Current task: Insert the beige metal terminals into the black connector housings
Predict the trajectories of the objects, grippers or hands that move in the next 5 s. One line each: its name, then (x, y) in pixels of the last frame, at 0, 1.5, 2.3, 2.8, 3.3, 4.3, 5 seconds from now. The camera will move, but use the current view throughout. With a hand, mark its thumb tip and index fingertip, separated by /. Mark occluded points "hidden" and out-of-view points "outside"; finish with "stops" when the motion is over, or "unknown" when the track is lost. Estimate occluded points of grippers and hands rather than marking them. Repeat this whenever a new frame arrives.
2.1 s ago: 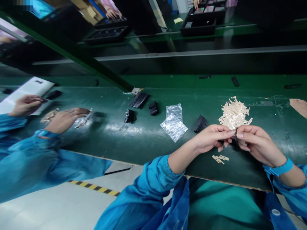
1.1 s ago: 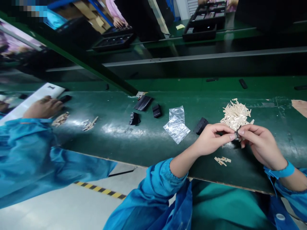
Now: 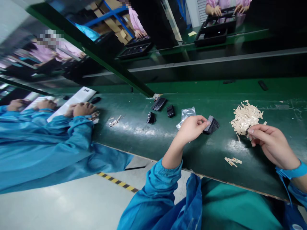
black connector housing: (209, 124) (242, 133) stops
left hand: (209, 123)/(206, 127) (241, 142)/(244, 122) stops
right hand: (247, 131)/(248, 134) (247, 130)/(250, 132) (245, 130)/(249, 132) (245, 131)/(249, 132) (244, 132)/(248, 132) (241, 134)/(246, 137) (243, 135)/(247, 138)

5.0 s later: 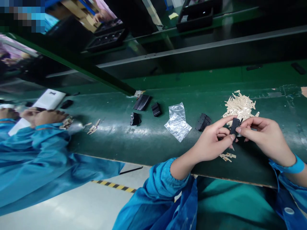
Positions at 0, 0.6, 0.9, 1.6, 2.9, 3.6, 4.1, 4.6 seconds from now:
black connector housing: (235, 127) (236, 130) (235, 128) (237, 130) (236, 137) (234, 137) (249, 68) hidden
left hand: (234, 138)/(237, 117) (238, 140)/(240, 119) (238, 132)/(237, 116) (238, 131)/(245, 121) (238, 137)/(246, 134) (234, 130)/(238, 119) (235, 148)/(230, 145) (236, 156)/(230, 144)
right hand: (235, 130)/(241, 133) (236, 129)/(243, 134) (236, 131)/(240, 134) (236, 136)/(242, 135) (241, 136)/(248, 130) (235, 143)/(232, 137) (245, 119)/(245, 111) (242, 144)/(243, 146)

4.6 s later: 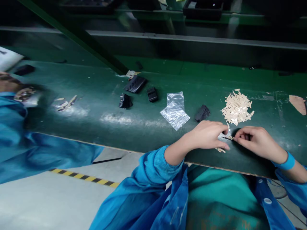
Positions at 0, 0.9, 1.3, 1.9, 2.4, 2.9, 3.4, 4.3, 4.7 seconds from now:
small terminal piece: (229, 137) (235, 123) (236, 124) (237, 125) (234, 121) (234, 125) (238, 123) (236, 121) (239, 121)
left hand: (230, 148)/(225, 137) (232, 122)/(236, 123) (227, 119)/(229, 120) (236, 126)/(236, 128) (233, 126)/(233, 127) (231, 128)/(236, 128) (235, 128)/(239, 129) (235, 122)/(237, 121) (236, 126)/(237, 123)
right hand: (236, 138)/(236, 140) (236, 124)/(235, 126) (238, 126)/(238, 128) (240, 128)/(241, 132) (238, 125)/(239, 127) (239, 126)/(236, 130) (236, 122)/(236, 133) (235, 123)/(236, 133) (235, 123)/(237, 125)

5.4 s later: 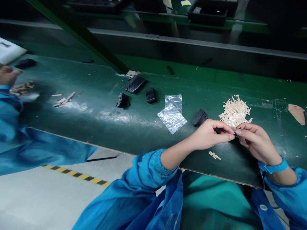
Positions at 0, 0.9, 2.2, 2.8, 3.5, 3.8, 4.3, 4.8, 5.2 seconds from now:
black connector housing: (198, 117) (198, 117) (197, 118) (201, 118) (202, 119) (216, 121) (231, 129) stops
left hand: (236, 138)/(234, 136) (236, 130)/(234, 130) (200, 113)/(196, 114) (207, 118)/(198, 120) (207, 117)/(198, 120) (219, 118)/(215, 121) (234, 141)/(236, 121) stops

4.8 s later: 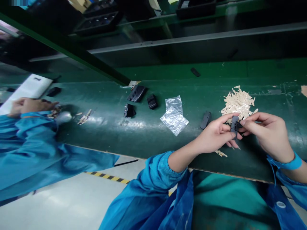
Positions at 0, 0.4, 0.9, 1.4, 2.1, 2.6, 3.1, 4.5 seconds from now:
left hand: (238, 137)/(240, 115) (238, 136)/(240, 115) (239, 137)/(241, 115) (238, 136)/(240, 115) (240, 138)/(241, 115) (237, 135)/(238, 113) (233, 132)/(235, 112) (237, 134)/(239, 114)

